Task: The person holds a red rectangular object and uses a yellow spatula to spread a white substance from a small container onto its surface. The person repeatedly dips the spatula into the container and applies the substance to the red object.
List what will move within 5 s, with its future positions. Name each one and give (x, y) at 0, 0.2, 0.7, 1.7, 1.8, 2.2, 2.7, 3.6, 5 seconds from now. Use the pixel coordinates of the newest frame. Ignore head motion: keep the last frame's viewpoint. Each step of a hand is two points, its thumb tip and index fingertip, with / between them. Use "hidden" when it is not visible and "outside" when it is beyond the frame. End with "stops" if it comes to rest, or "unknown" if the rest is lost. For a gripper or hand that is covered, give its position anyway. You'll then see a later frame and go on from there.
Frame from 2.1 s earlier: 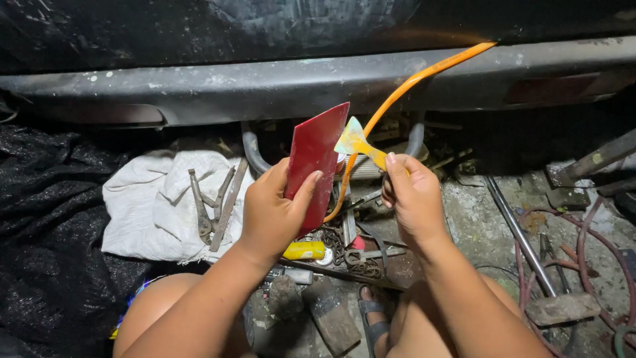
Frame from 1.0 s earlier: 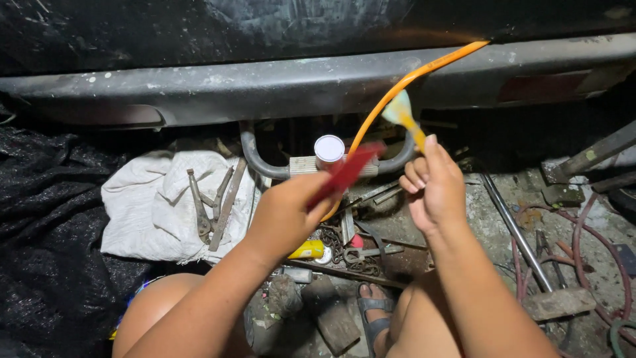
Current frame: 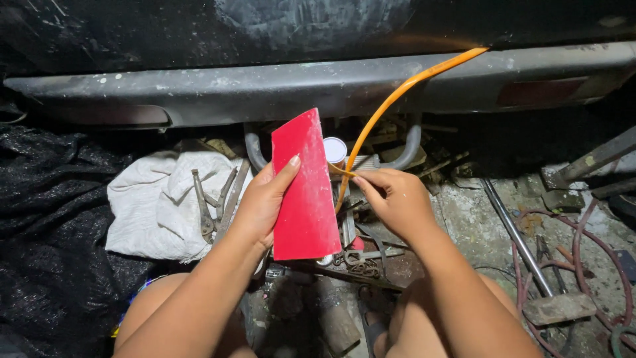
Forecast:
red rectangular plastic sheet: (303, 187) (296, 183) (278, 163) (292, 153) (297, 153) (287, 148) (282, 132) (298, 130) (309, 170)
yellow spatula: (344, 172) (350, 172) (351, 163) (436, 65) (339, 95) (326, 117) (335, 125) (368, 128) (367, 156)
left hand: (301, 159)/(301, 164) (291, 155)/(290, 160) (277, 161)/(260, 142) (281, 144)/(274, 134) (286, 144)/(280, 134) (279, 138)/(284, 142) (276, 119)/(281, 121) (291, 114)/(292, 111) (316, 171)/(301, 142)
right hand: (357, 178)/(353, 172) (364, 173)/(361, 171) (371, 157)/(367, 174) (439, 106)/(424, 102) (363, 122)/(355, 117) (341, 132)/(336, 120) (351, 133)/(344, 119) (380, 123)/(378, 146) (390, 154)/(379, 162)

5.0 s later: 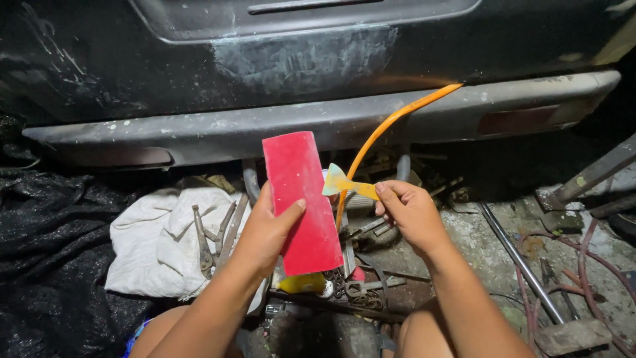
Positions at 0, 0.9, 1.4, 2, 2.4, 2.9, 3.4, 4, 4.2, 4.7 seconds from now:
red rectangular plastic sheet: (302, 203) (308, 223) (299, 213) (304, 200) (321, 196) (315, 184) (327, 199) (351, 217) (348, 215) (360, 226)
yellow spatula: (358, 187) (363, 179) (359, 189) (336, 198) (361, 194) (390, 189) (416, 194) (398, 193) (391, 185) (404, 165)
left hand: (308, 204)/(294, 177) (311, 220)/(304, 188) (296, 208)/(292, 190) (297, 195)/(290, 182) (314, 194)/(310, 178) (311, 186)/(307, 171) (333, 202)/(330, 192) (365, 235)/(354, 220) (365, 229)/(350, 218) (360, 242)/(357, 236)
right hand: (379, 185)/(369, 193) (383, 174)/(376, 182) (371, 185)/(365, 186) (339, 207)/(331, 191) (345, 219)/(338, 214) (399, 189)/(393, 176) (440, 183)/(416, 181) (421, 181)/(396, 181) (413, 173)/(389, 173) (436, 162)/(410, 156)

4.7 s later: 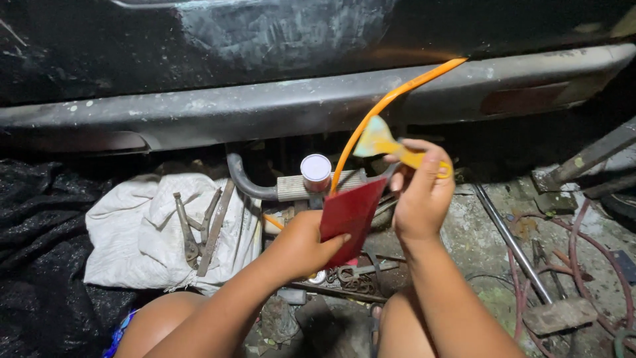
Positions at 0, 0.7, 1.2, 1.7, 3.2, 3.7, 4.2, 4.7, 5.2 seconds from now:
red rectangular plastic sheet: (351, 219) (315, 208) (312, 217) (321, 226) (300, 236) (236, 183) (245, 178) (273, 186) (301, 204)
yellow spatula: (400, 152) (378, 150) (374, 159) (409, 161) (345, 175) (321, 198) (315, 191) (327, 191) (343, 195)
left hand: (351, 236)/(348, 229) (315, 180)/(320, 192) (315, 179)/(318, 216) (329, 198)/(336, 211) (314, 214)/(302, 210) (243, 177)/(239, 182) (267, 192)/(253, 193) (289, 193)/(288, 201) (309, 218)/(308, 224)
right hand: (437, 150)/(407, 142) (387, 154)/(381, 137) (378, 170)/(376, 151) (415, 172)/(405, 168) (345, 180)/(338, 181) (321, 204)/(321, 206) (315, 197)/(321, 208) (325, 194)/(338, 211) (340, 200)/(353, 220)

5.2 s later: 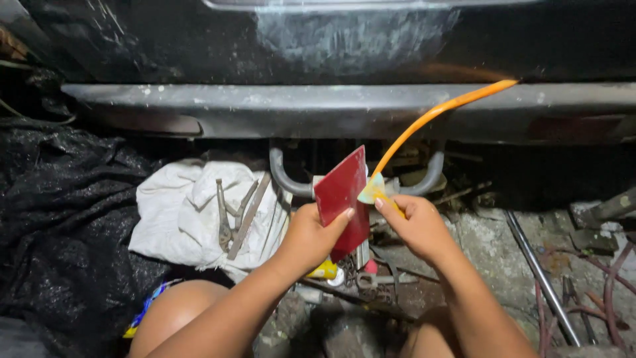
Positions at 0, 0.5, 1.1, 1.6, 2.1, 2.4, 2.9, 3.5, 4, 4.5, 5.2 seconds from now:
red rectangular plastic sheet: (343, 202) (354, 220) (344, 222) (343, 218) (354, 232) (325, 196) (308, 172) (317, 197) (340, 204) (342, 214) (323, 205)
yellow spatula: (383, 199) (400, 200) (409, 173) (401, 211) (416, 242) (470, 247) outside (498, 327) (421, 243) (377, 228) (375, 229)
left hand: (350, 215)/(346, 222) (358, 231)/(356, 235) (357, 207)/(355, 208) (344, 215)/(339, 203) (346, 221)/(352, 210) (315, 188)/(318, 181) (295, 161)/(297, 163) (302, 188)/(304, 173) (332, 190)/(333, 167) (351, 192)/(344, 181) (327, 185)/(324, 175)
right hand: (379, 203)/(390, 224) (397, 203)/(402, 223) (420, 187)/(402, 187) (420, 220)/(404, 216) (426, 262)/(432, 271) (480, 271)/(480, 290) outside (507, 349)/(488, 343) (428, 259)/(410, 266) (385, 242)/(381, 259) (381, 246)/(370, 248)

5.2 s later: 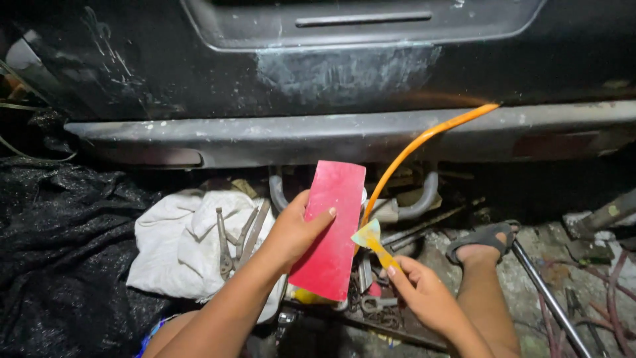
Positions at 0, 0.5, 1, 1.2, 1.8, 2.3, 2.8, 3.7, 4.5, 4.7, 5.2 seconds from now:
red rectangular plastic sheet: (329, 230) (324, 227) (336, 235) (313, 210) (335, 227) (331, 224) (342, 235) (345, 239) (348, 249) (353, 260) (319, 202)
yellow spatula: (380, 252) (380, 239) (387, 201) (373, 240) (394, 237) (418, 230) (377, 244) (375, 246) (379, 255) (385, 251) (403, 240)
left hand: (332, 210)/(328, 200) (326, 207)/(321, 194) (342, 214)/(336, 196) (308, 191)/(314, 187) (338, 209)/(333, 200) (329, 205)/(329, 196) (338, 212)/(344, 209) (339, 217)/(342, 208) (342, 225)/(342, 213) (355, 237)/(361, 222) (319, 195)/(313, 186)
right hand: (388, 268)/(377, 271) (390, 248)/(382, 257) (393, 215)/(383, 215) (379, 250)/(370, 261) (408, 250)/(398, 262) (421, 253)/(405, 237) (382, 266)/(379, 234) (382, 266)/(375, 233) (364, 268)/(369, 235) (370, 272)/(364, 273) (412, 256)/(394, 254)

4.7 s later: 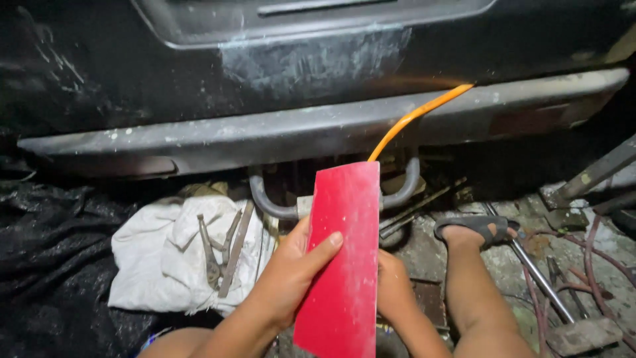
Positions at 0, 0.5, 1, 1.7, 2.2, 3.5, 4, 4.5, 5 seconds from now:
red rectangular plastic sheet: (341, 259) (300, 202) (292, 191) (319, 208) (346, 235) (352, 265) (349, 265) (328, 219) (354, 256)
yellow spatula: (373, 243) (390, 231) (378, 262) (374, 251) (384, 245) (388, 239) (398, 244) (409, 250) (404, 251)
left hand: (340, 235)/(345, 218) (299, 195)/(293, 185) (287, 190)/(287, 184) (330, 222)/(332, 214) (351, 246)/(356, 240) (358, 246)/(361, 238) (355, 249)/(362, 238) (325, 200)/(333, 203) (366, 240)/(367, 229)
right hand: (360, 266)/(355, 267) (400, 246)/(382, 245) (386, 275)/(373, 281) (380, 256)/(372, 282) (390, 253)/(379, 276) (394, 255)/(400, 216) (390, 254)/(383, 223) (430, 251)/(387, 251) (415, 266)/(401, 240)

